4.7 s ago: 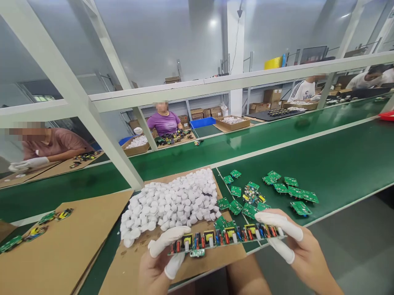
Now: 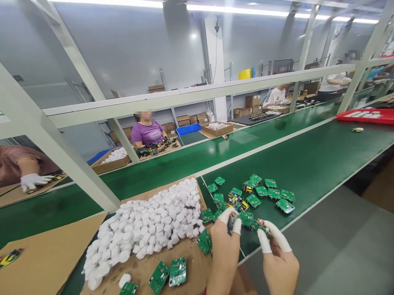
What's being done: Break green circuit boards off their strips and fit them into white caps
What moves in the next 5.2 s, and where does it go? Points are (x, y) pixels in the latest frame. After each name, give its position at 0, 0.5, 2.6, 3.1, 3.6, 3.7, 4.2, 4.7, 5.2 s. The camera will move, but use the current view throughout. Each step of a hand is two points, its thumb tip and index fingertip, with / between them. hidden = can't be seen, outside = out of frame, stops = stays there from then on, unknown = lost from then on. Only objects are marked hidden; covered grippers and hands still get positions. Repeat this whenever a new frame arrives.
green circuit board with yellow transformer: hidden hidden hidden hidden hidden hidden (244, 219) (206, 238) (173, 196)
left hand: (233, 217)/(232, 207) (213, 209)/(215, 194) (172, 167)/(177, 163) (79, 252)/(92, 245) outside outside outside (154, 257)/(162, 247) (169, 202)/(171, 186)
right hand: (261, 229)/(264, 221) (260, 210)/(262, 198) (185, 273)/(176, 263) (232, 187)/(232, 187) (249, 223)/(243, 226) (257, 226)/(249, 225) (236, 227)/(230, 219) (210, 243)/(203, 225) (176, 204)/(181, 197)

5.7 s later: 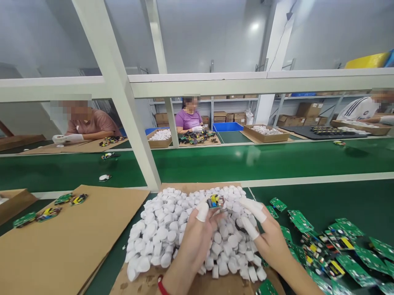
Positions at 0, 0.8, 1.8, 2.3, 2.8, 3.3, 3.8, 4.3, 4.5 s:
green circuit board with yellow transformer: (215, 202) (203, 204) (206, 213) (209, 216) (216, 220) (219, 217) (226, 222) (222, 220) (221, 222)
white cap: hidden hidden hidden hidden (252, 230) (237, 204) (236, 216) stops
left hand: (208, 201)/(214, 200) (199, 197)/(204, 200) (203, 209)/(209, 208) (206, 212)/(213, 211) (215, 216)/(221, 218) (216, 208)/(220, 209) (218, 212)/(228, 211) (214, 209)/(230, 206) (213, 210)/(230, 206)
right hand: (248, 223)/(237, 203) (246, 194)/(240, 192) (263, 252)/(274, 268) (265, 242)/(279, 265) (264, 250)/(263, 248) (239, 209)/(238, 200) (231, 223)/(225, 207) (234, 218)/(225, 203) (236, 221)/(227, 201)

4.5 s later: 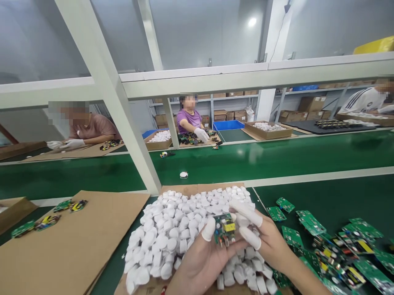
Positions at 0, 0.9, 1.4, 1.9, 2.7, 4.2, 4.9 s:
green circuit board with yellow transformer: (225, 229) (243, 247) (246, 256) (246, 258) (248, 268) (247, 248) (247, 253)
white cap: (243, 220) (261, 243) (255, 251) (258, 265) (258, 280) (252, 246) (249, 244)
left hand: (215, 216)/(233, 211) (241, 248)/(249, 228) (243, 261)/(255, 243) (259, 285)/(259, 240) outside/(259, 272) (258, 252)/(261, 250) (250, 248)/(259, 249)
right hand: (240, 227)/(230, 205) (263, 251)/(251, 229) (261, 253)/(239, 228) (246, 264)/(229, 247) (268, 286)/(238, 265) (245, 253)/(227, 241) (257, 259)/(231, 224)

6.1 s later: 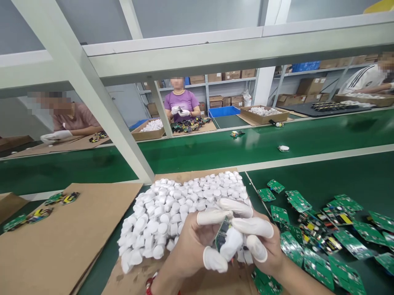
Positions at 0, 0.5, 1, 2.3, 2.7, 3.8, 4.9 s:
green circuit board with yellow transformer: (225, 238) (229, 245) (237, 253) (233, 248) (234, 252) (240, 241) (238, 239)
white cap: (231, 243) (234, 248) (242, 253) (235, 250) (236, 255) (242, 242) (238, 232)
left hand: (231, 270)/(236, 217) (231, 272)/(242, 219) (246, 278)/(249, 234) (237, 251)/(246, 224) (240, 273)/(248, 229) (248, 259)/(240, 230) (234, 229)/(243, 222)
right hand: (250, 240)/(235, 231) (249, 255)/(234, 236) (253, 270)/(231, 241) (252, 243)/(213, 228) (250, 255)/(225, 239) (239, 240)/(232, 258) (249, 231)/(213, 218)

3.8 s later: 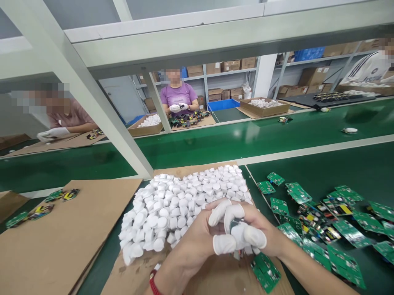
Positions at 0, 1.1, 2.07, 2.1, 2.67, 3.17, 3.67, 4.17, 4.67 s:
green circuit board with yellow transformer: (239, 234) (237, 232) (239, 250) (240, 250) (238, 258) (236, 255) (236, 253) (239, 250) (242, 201)
white cap: (241, 235) (237, 225) (243, 242) (245, 244) (244, 252) (241, 255) (241, 249) (242, 244) (244, 196)
left hand: (246, 252)/(239, 223) (233, 222)/(242, 215) (234, 226)/(249, 237) (232, 225)/(248, 237) (239, 243)/(251, 250) (246, 250)/(247, 234) (246, 242)/(248, 239) (240, 243)/(251, 229) (214, 201)/(234, 196)
right hand: (237, 234)/(231, 251) (248, 224)/(212, 211) (269, 289)/(234, 238) (270, 288)/(236, 243) (260, 262)/(232, 240) (254, 258)/(241, 247) unknown

